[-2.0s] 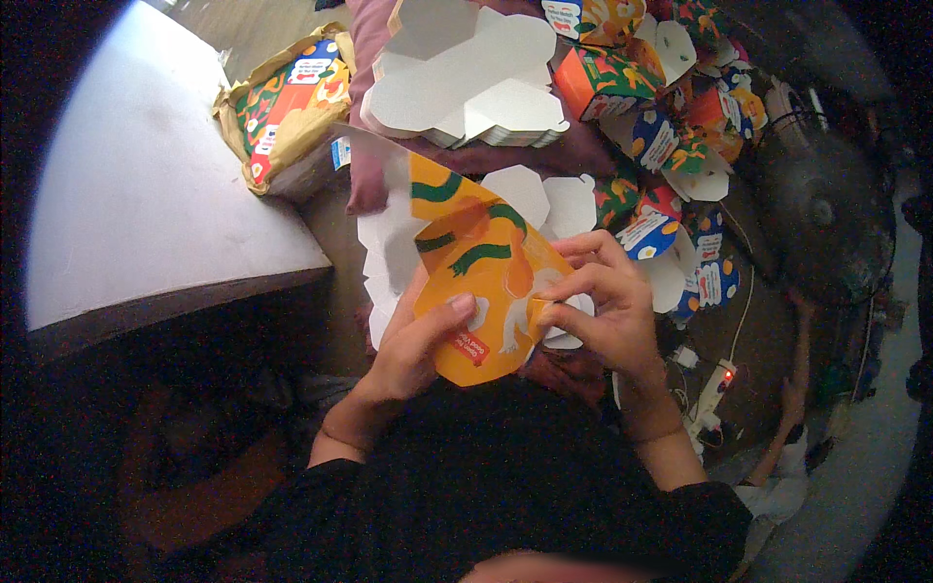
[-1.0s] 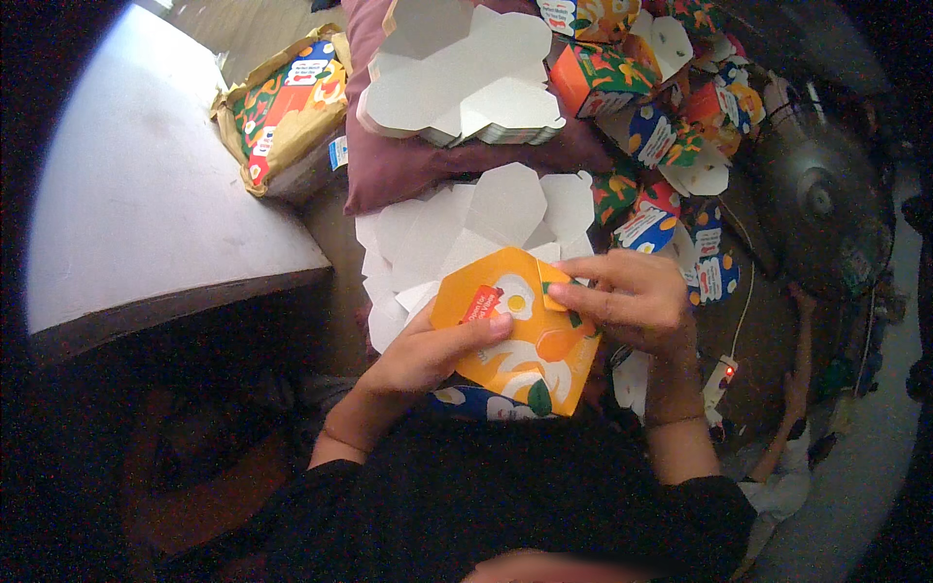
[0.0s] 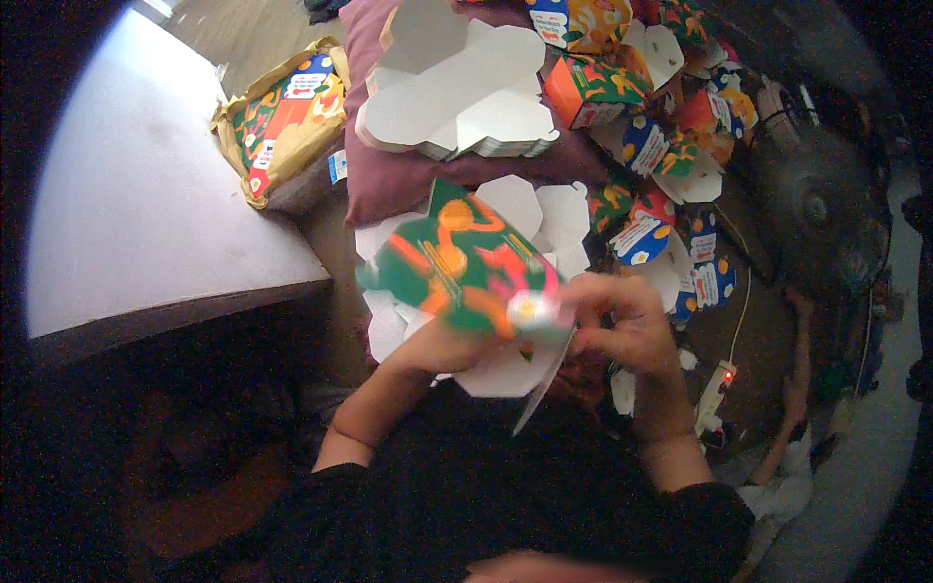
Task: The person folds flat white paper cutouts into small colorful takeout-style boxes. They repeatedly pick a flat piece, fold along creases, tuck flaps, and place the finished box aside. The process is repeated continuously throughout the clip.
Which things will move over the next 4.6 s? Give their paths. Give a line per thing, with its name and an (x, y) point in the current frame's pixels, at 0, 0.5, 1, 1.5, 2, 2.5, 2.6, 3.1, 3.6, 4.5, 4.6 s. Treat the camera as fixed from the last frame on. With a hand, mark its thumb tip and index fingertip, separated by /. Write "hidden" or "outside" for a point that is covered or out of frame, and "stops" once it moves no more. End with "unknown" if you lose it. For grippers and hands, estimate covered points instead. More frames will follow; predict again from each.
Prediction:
colorful paper takeout box: (478, 284) (483, 253) (500, 294) (521, 333) (530, 328) (519, 313) (519, 310) (593, 303) (681, 102) stops
colorful paper takeout box: (506, 204) (506, 204) (506, 204) (506, 204) (506, 204) (506, 204) (506, 204) (506, 204) (473, 278) (497, 302) (499, 326)
left hand: (482, 306)/(502, 254) (510, 328)/(516, 291) (501, 352)/(514, 270) (499, 317)/(525, 292) (520, 328)/(531, 298) (512, 324)/(525, 279) (510, 318)/(514, 256) (529, 336)/(548, 294) (417, 266)/(370, 234) (418, 249)/(380, 220) (472, 317)/(452, 251)
right hand: (573, 337)/(571, 321) (554, 307)/(576, 298) (560, 376)/(562, 213) (567, 281)/(551, 256) (586, 300)/(573, 286) (577, 292)/(555, 275) (577, 292)/(563, 256) (636, 353)/(622, 221) (648, 202)/(668, 159) (587, 289)/(600, 280) (604, 304)/(616, 288)

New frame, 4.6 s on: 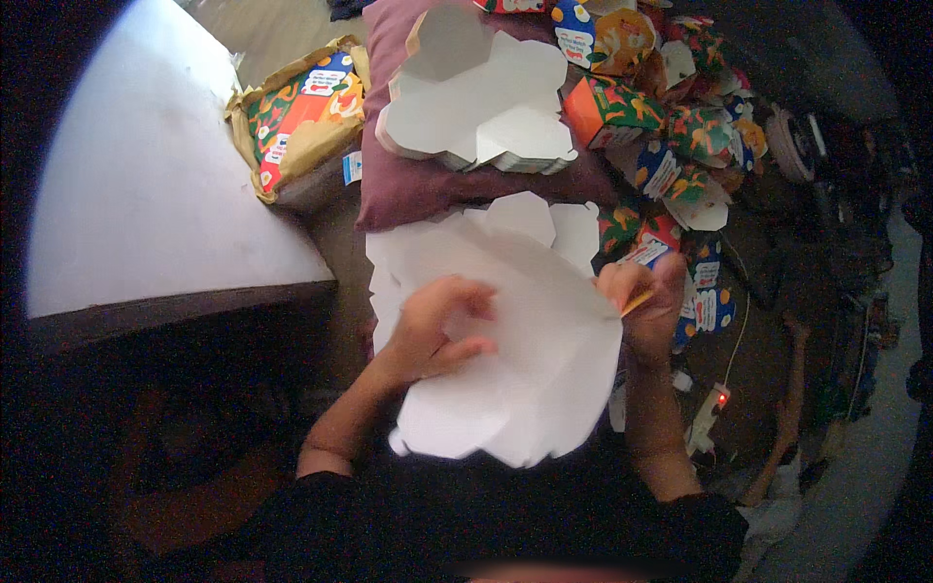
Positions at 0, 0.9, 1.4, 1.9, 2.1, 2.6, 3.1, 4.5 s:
colorful paper takeout box: (513, 343) (486, 257) (500, 317) (532, 333) (529, 346) (517, 356) (512, 308) (503, 279)
left hand: (484, 331)/(468, 264) (493, 325)/(501, 303) (493, 359)/(480, 272) (498, 343)/(512, 265) (501, 324)/(512, 297) (495, 318)/(511, 314) (425, 255)/(536, 262) (496, 320)/(494, 287)
right hand: (617, 326)/(629, 312) (550, 324)/(568, 322) (562, 364)/(563, 231) (570, 291)/(557, 267) (574, 305)/(569, 285) (566, 360)/(555, 325) (567, 369)/(600, 270) (541, 352)/(564, 312)

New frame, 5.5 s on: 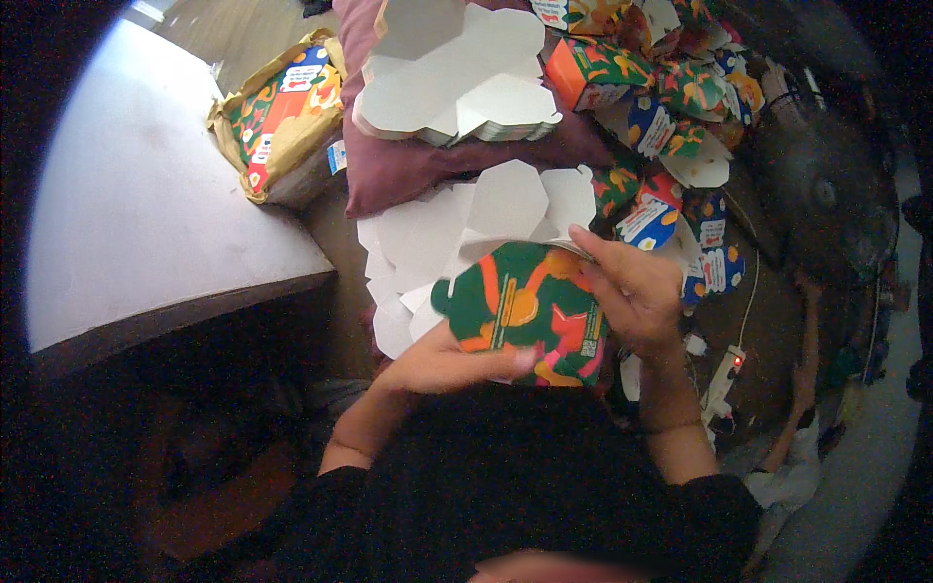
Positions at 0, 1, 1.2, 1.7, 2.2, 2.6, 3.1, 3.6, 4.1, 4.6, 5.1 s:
colorful paper takeout box: (525, 313) (544, 335) (647, 237) (676, 72) stops
colorful paper takeout box: (474, 226) (474, 226) (474, 226) (482, 264) (477, 263) (496, 297) (458, 264) (471, 246) (495, 300) (521, 324) (513, 332)
left hand: (524, 341)/(537, 284) (547, 373)/(559, 303) (482, 287)/(463, 229) (421, 256)/(372, 223) (385, 233)/(377, 218) (410, 229)/(386, 206) (374, 308)/(468, 250) (484, 300)/(499, 294) (481, 315)/(479, 260) (500, 334)/(523, 273) (501, 314)/(520, 279)
right hand: (592, 268)/(578, 231) (591, 336)/(563, 243) (699, 275)/(687, 156) (604, 208)/(619, 180) (588, 248)/(578, 223) (624, 276)/(620, 274) (557, 349)/(554, 324) (549, 299)/(566, 299) (532, 322)/(549, 258) (562, 266)/(545, 240) (577, 306)/(556, 285)

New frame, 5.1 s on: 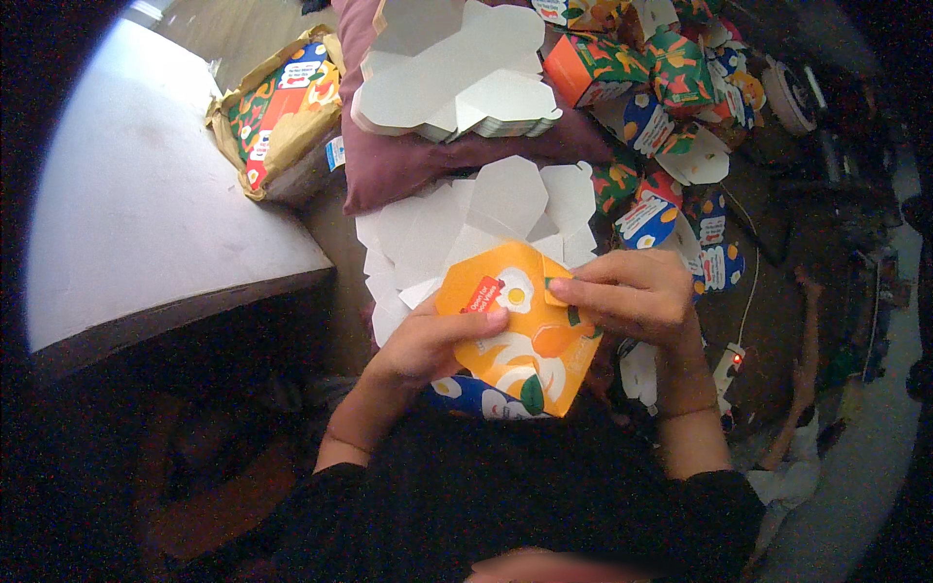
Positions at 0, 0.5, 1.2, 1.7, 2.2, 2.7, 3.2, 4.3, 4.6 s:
colorful paper takeout box: (513, 329) (511, 307) (465, 303) (478, 257) (498, 279) (528, 355) (508, 345) (595, 129) (512, 25)
colorful paper takeout box: (478, 222) (478, 222) (478, 222) (478, 222) (478, 222) (478, 222) (478, 222) (478, 222) (479, 261)
left hand: (502, 311)/(521, 276) (516, 330)/(531, 252) (379, 277)/(468, 238) (490, 306)/(499, 275) (497, 329)/(482, 261) (512, 339)/(527, 303) (481, 323)/(502, 296) (409, 224)/(393, 201) (426, 262)/(377, 229)
right hand: (578, 303)/(557, 282) (560, 296)/(556, 251) (541, 334)/(546, 309) (542, 308)/(564, 295) (540, 343)/(557, 202) (556, 299)/(551, 278) (565, 320)/(548, 305) (608, 197)/(664, 73) (559, 164)/(615, 107)

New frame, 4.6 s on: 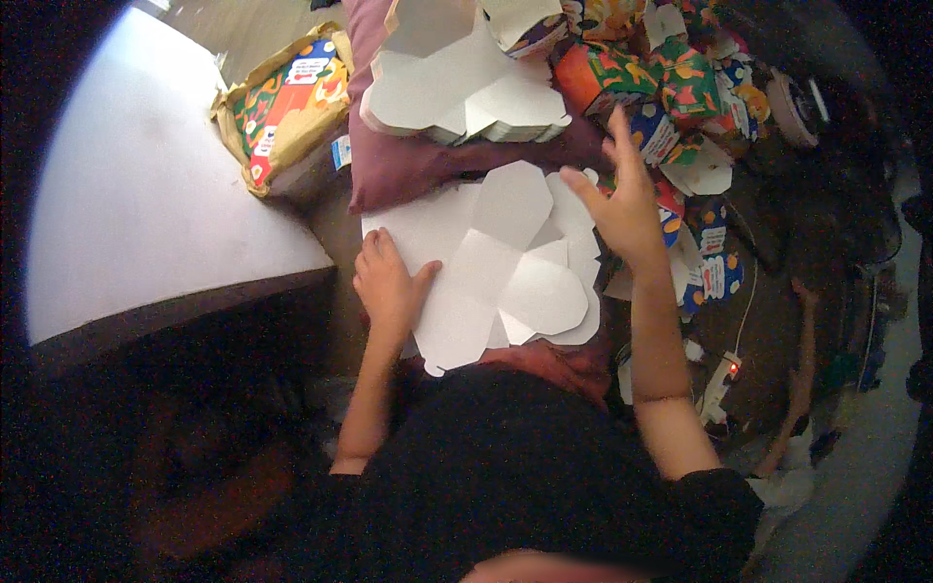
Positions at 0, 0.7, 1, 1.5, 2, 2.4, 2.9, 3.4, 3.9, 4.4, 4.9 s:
colorful paper takeout box: (484, 265) (478, 269) (482, 280) (457, 269) (470, 276) (491, 298) (528, 324) (524, 351) (524, 332) (489, 277) (488, 262)
left hand: (430, 264)/(382, 230) (391, 247)/(355, 227) (403, 258)/(365, 227) (467, 334)/(482, 284) (480, 312)/(447, 227) (492, 335)/(488, 265) (506, 358)/(532, 292) (516, 345)/(521, 318) (537, 360)/(544, 305) (509, 303)/(520, 254) (514, 328)/(520, 285)
right hand: (568, 171)/(624, 117) (575, 272)/(559, 260) (561, 270)/(563, 264) (539, 338)/(556, 315) (539, 330)/(549, 281) (538, 345)/(552, 232) (575, 279)/(559, 246) (585, 318)/(564, 299) (589, 298)/(566, 271) (577, 338)/(563, 287) (544, 309)/(567, 292)

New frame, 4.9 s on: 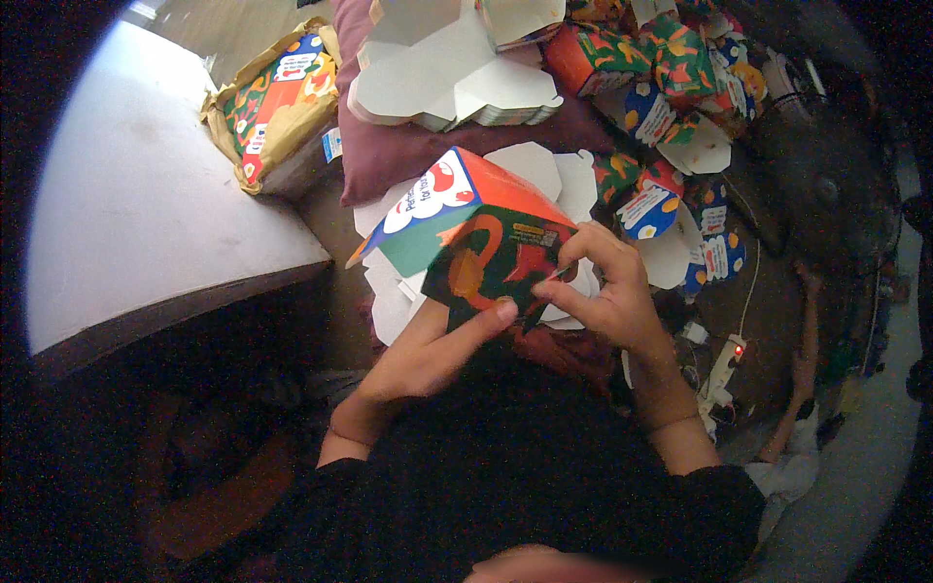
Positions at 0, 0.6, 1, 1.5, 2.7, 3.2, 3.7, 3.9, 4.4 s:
colorful paper takeout box: (478, 245) (500, 269) (534, 344) (525, 322) (593, 294) (638, 175) stops
colorful paper takeout box: (468, 223) (468, 223) (468, 223) (468, 223) (468, 223) (486, 249) (484, 248) (476, 253) (495, 342)
left hand: (509, 313)/(515, 268) (506, 319)/(507, 270) (523, 348)/(545, 295) (496, 366)/(520, 299) (528, 341)/(526, 296) (414, 238)/(370, 215) (415, 232)/(373, 210) (419, 227)/(380, 203) (412, 280)/(481, 259)
right hand: (540, 293)/(564, 274) (557, 332)/(579, 191) (547, 320)/(524, 252) (572, 264)/(563, 233) (625, 345)/(611, 214) (567, 234)/(585, 206) (582, 260)/(562, 234) (584, 268)/(566, 261) (603, 336)/(576, 251)

